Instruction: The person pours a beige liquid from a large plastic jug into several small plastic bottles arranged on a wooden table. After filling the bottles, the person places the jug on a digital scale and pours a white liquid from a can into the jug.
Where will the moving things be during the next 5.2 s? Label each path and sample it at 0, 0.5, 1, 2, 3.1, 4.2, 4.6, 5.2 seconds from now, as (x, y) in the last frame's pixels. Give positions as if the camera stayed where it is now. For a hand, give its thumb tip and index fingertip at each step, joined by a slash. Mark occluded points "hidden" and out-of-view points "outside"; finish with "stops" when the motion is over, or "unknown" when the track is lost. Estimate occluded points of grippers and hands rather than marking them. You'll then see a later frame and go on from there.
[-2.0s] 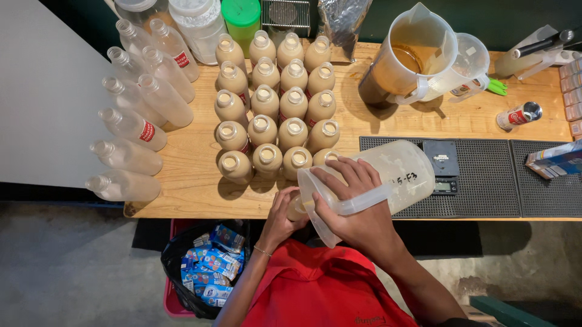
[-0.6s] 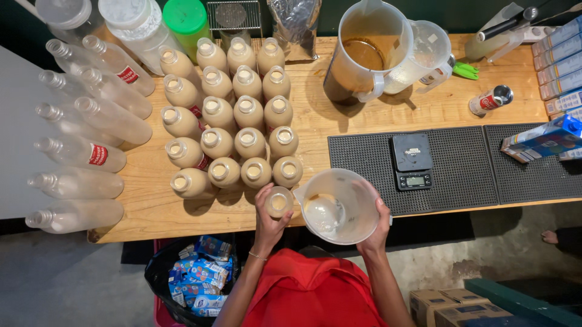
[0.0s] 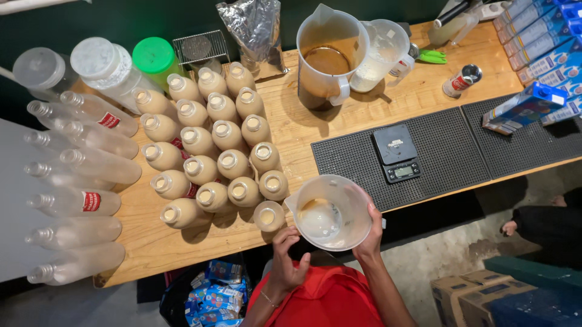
translucent plastic measuring jug with black marking: (330, 213) (385, 201) (442, 147) (435, 122) stops
left hand: (307, 258)/(297, 243) (371, 238)/(335, 191) (430, 184)/(396, 153) (443, 157)/(402, 133) (409, 175)/(384, 157) (407, 177)/(391, 154) (401, 177)/(387, 157) (401, 179)/(392, 163)
right hand: (372, 209)/(354, 191) (431, 205)/(418, 182) (483, 137)/(461, 124) (470, 140)/(455, 130) (418, 174)/(425, 173) (428, 166)/(426, 166) (431, 164)/(429, 162) (434, 164)/(431, 159)

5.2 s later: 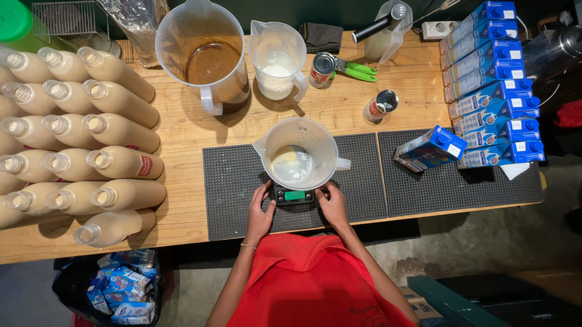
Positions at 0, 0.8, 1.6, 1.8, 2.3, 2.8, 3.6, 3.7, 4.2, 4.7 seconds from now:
opened red and white milk can: (380, 105) (380, 105) (380, 105) (380, 107) (383, 122) (364, 186) (337, 147) (334, 145) (332, 141) (326, 135)
left hand: (275, 207)/(270, 188) (291, 213)/(296, 206) (392, 133)/(373, 110) (397, 125)/(379, 100) (405, 133)/(387, 108) (384, 210)/(365, 170) (263, 193)/(261, 183) (265, 194)/(263, 185) (270, 201)/(268, 190) (269, 201)/(268, 190)
right hand: (317, 195)/(319, 188) (328, 195)/(329, 185) (398, 134)/(397, 126) (404, 125)/(400, 118) (406, 137)/(398, 134) (379, 195)/(377, 190) (318, 190)/(369, 148) (315, 187)/(366, 145) (315, 182)/(362, 140) (311, 176)/(357, 134)

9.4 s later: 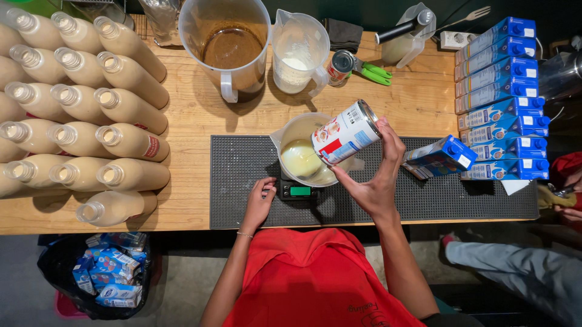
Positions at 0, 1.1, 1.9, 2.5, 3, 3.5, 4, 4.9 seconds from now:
left hand: (275, 194)/(276, 184) (275, 194)/(276, 183) (274, 193)/(275, 183) (274, 193)/(275, 183) (274, 193)/(275, 183) (274, 193)/(275, 183) (273, 191)/(272, 180) (270, 183)/(269, 173)

